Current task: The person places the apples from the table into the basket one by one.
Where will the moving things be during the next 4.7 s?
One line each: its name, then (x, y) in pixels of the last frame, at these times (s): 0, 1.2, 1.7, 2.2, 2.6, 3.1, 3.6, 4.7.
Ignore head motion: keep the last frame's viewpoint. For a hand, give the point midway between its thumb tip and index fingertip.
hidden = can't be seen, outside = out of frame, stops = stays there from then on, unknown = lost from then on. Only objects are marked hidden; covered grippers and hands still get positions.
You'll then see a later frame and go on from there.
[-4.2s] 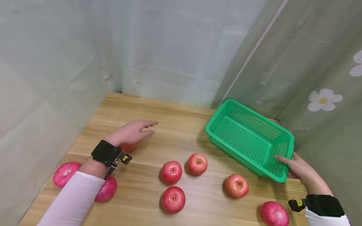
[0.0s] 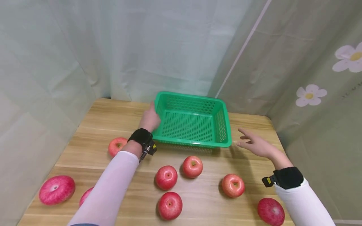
dark pink apple: (271, 212) (271, 212) (268, 210) (265, 200) (263, 198) (263, 196) (264, 178) (244, 137)
right hand: (231, 137) (255, 208) (255, 215) (253, 204) (251, 201) (250, 200) (251, 182) (233, 138)

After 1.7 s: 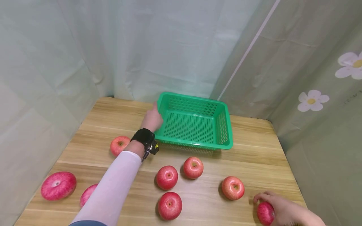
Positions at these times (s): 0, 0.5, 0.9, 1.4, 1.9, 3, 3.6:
dark pink apple: (268, 213) (264, 202) (263, 200) (262, 199) (264, 181) (245, 140) (229, 126)
right hand: (254, 217) (253, 206) (251, 203) (249, 202) (251, 185) (234, 140) (219, 125)

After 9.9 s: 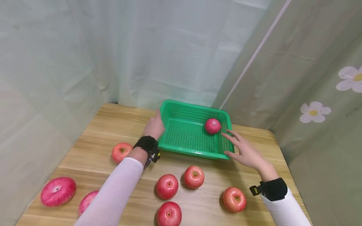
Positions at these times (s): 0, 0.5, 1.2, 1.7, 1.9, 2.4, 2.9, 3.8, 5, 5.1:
orange-red apple: (234, 200) (234, 200) (234, 200) (232, 199) (232, 199) (231, 198) (230, 199) (226, 197) (225, 154) (225, 151)
right hand: (217, 143) (226, 169) (220, 192) (215, 200) (215, 201) (217, 203) (217, 201) (212, 200) (210, 157) (210, 154)

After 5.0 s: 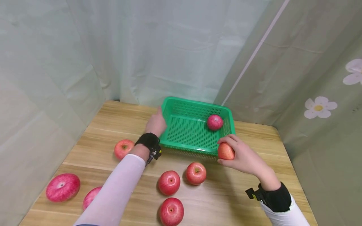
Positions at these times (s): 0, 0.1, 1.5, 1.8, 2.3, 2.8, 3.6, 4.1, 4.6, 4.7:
orange-red apple: (227, 151) (227, 148) (215, 139) (214, 139) stops
right hand: (212, 154) (212, 151) (204, 141) (204, 143) (203, 143) (202, 144) (201, 144) (200, 143) (199, 139) (200, 136)

